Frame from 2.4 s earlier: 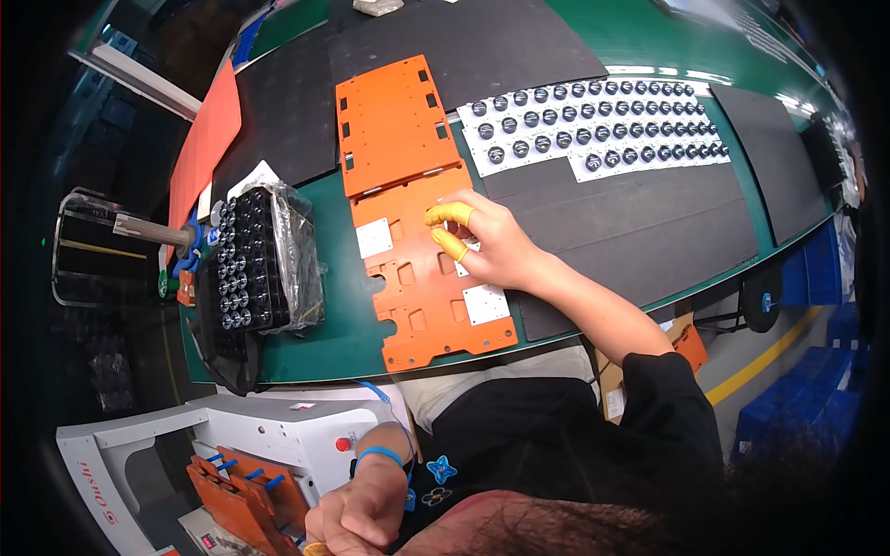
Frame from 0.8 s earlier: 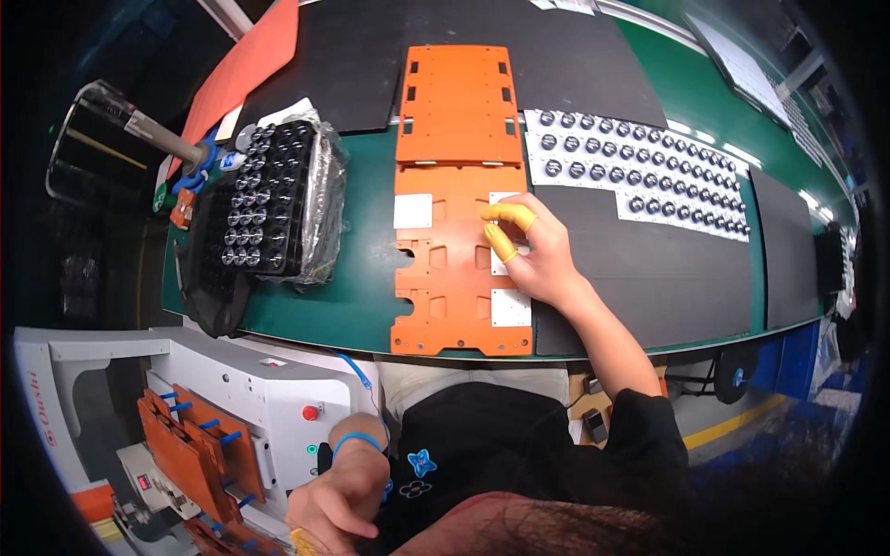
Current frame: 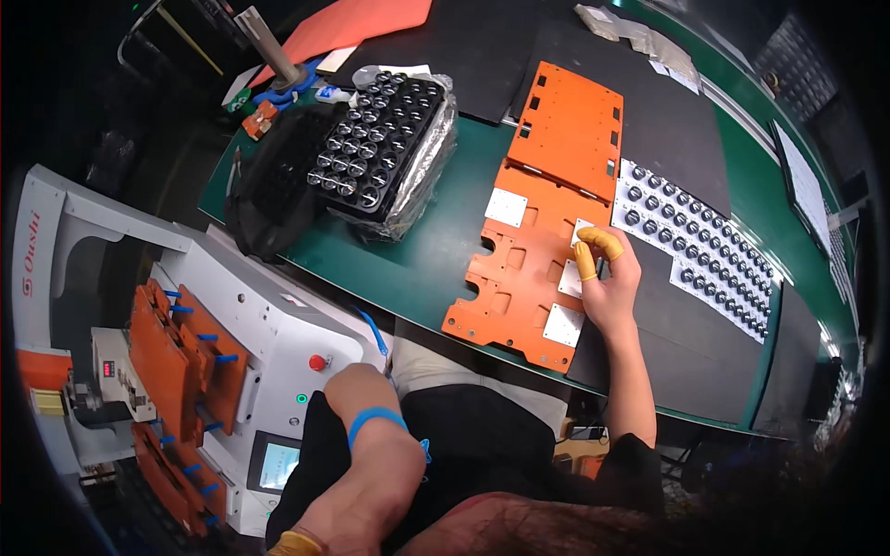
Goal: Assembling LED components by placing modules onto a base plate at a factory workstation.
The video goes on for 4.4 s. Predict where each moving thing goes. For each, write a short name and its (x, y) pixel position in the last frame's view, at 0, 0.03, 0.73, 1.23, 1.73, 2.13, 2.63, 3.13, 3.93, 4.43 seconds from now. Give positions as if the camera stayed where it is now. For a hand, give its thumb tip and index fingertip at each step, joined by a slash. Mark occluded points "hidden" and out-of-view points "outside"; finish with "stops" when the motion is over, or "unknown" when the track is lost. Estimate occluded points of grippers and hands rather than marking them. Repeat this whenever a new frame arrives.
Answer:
white square LED board: hidden hidden hidden hidden (657, 62) (657, 62) (657, 62) (658, 66) (678, 131) (611, 167)
left hand: (336, 546)/(292, 550) (334, 543)/(290, 547) (333, 543)/(289, 543) (339, 522)/(292, 514) (417, 402)/(432, 358) (605, 222)/(595, 220) (613, 234)/(590, 237) (611, 251)/(589, 249) (621, 234)/(616, 214) (621, 196)/(622, 179)

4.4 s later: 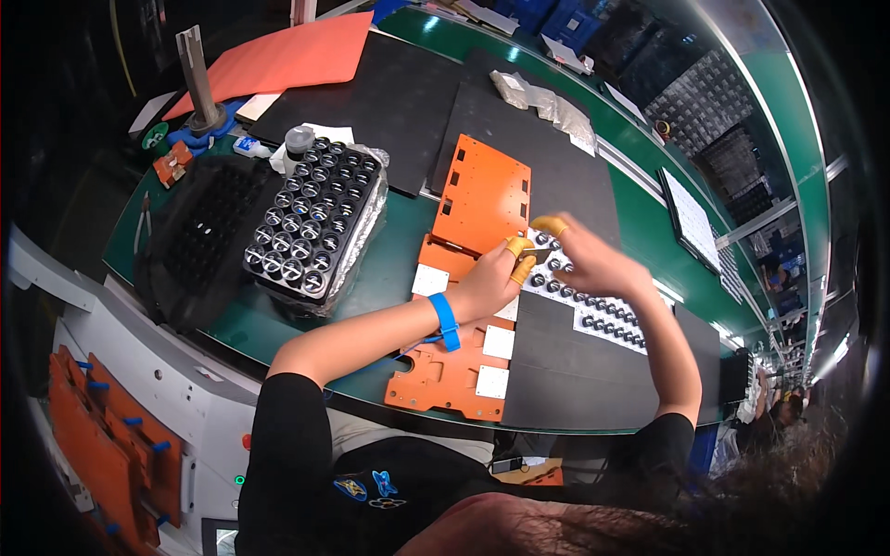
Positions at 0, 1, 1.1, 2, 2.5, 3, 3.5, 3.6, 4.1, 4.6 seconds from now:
white square LED board: (535, 250) hidden hidden (540, 269) (547, 270) (542, 274) (544, 274) (547, 278) (542, 281) (475, 326)
round black lens module: hidden (331, 211) (344, 214) (540, 282) (543, 282) (537, 282) (536, 283) (537, 288) (535, 289) hidden
left hand: (531, 265)/(531, 249) (541, 288)/(548, 277) (535, 287)/(543, 275) (517, 281)/(528, 262) (524, 290)/(537, 268) (527, 297)/(534, 274) (527, 294)/(529, 276) (530, 296)/(534, 279) (520, 276)/(513, 265) (456, 317)/(452, 325)
right hand: (552, 263)/(536, 227) (338, 231)/(328, 211) (354, 229)/(342, 204) (532, 296)/(549, 278) (535, 292)/(553, 279) (530, 295)/(548, 280) (526, 297)/(554, 270) (525, 303)/(543, 278) (526, 300)/(540, 284) (474, 342)/(487, 313)

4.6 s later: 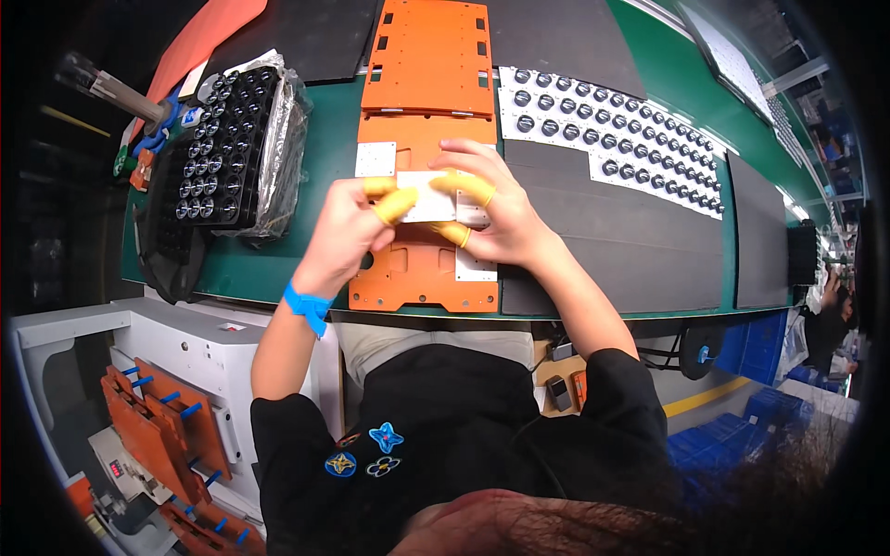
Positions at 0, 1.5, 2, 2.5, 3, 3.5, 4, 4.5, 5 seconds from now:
white square LED board: (424, 196) (373, 211) stops
white square LED board: hidden outside outside outside (540, 10) (423, 63) (384, 76) (352, 88) (371, 86)
left hand: (407, 191)/(412, 202) (413, 138)/(394, 144) (392, 128)/(380, 140) (368, 134)/(350, 164) (354, 124)/(357, 156) (396, 109)/(388, 77) (355, 92)/(358, 77) (374, 96)/(359, 71) (383, 100)/(365, 80)
right hand: (446, 217)/(442, 177) (496, 159)/(493, 148) (564, 34)/(565, 21) outside (549, 18)/(551, 5) (458, 74)/(433, 35) (310, 115)/(279, 89) (250, 166)/(231, 150) (250, 166)/(236, 152)

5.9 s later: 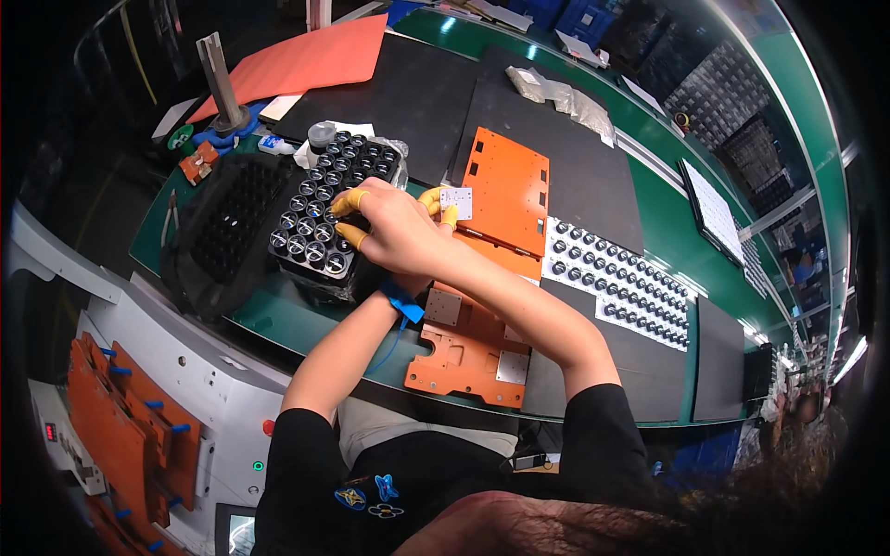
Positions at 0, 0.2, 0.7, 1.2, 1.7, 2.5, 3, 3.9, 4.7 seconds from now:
white square LED board: (456, 203) (458, 202) (452, 203) (454, 202) (453, 201) (465, 204) (472, 210) (470, 213) (481, 209)
round black lens module: hidden hidden (350, 218) (357, 214) (364, 208) (473, 219) (476, 218) (466, 217) (464, 214)
left hand: (447, 218)/(438, 194) (447, 218)/(438, 193) (447, 214)/(434, 190) (444, 213)/(435, 190) (445, 211)/(441, 191) (455, 217)/(454, 194) (458, 232)/(468, 199) (465, 227)/(462, 203) (456, 220)/(463, 198)
right hand: (345, 228)/(344, 211) (345, 228)/(345, 211) (342, 229)/(343, 214) (342, 225)/(344, 207) (358, 218)/(357, 199) (472, 230)/(477, 207) (472, 229)/(484, 210) (471, 228)/(477, 200) (469, 226)/(472, 211)

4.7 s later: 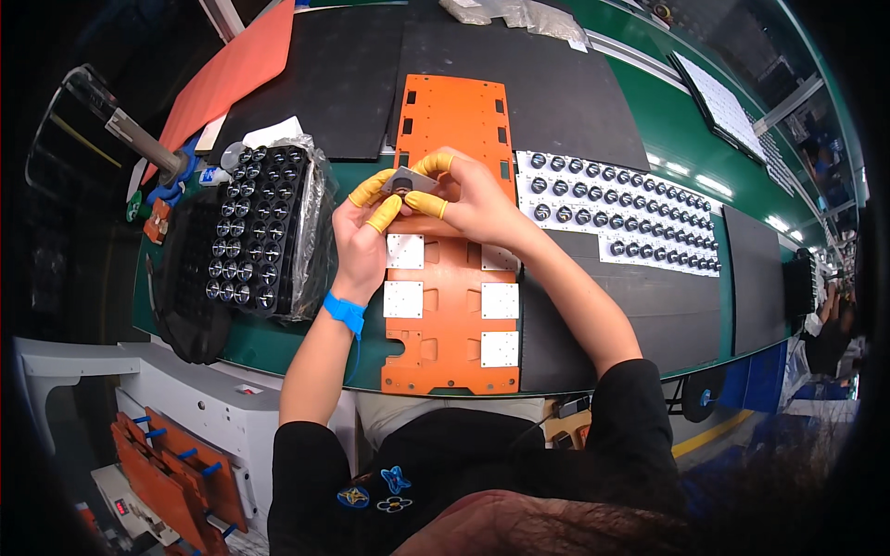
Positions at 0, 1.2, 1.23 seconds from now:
white square LED board: (410, 181) (399, 198) (399, 198)
left hand: (394, 199)/(397, 170) (388, 192)/(392, 205) (388, 192)/(391, 204)
right hand: (409, 201)/(412, 182) (438, 177)/(448, 136) (438, 177)/(448, 137)

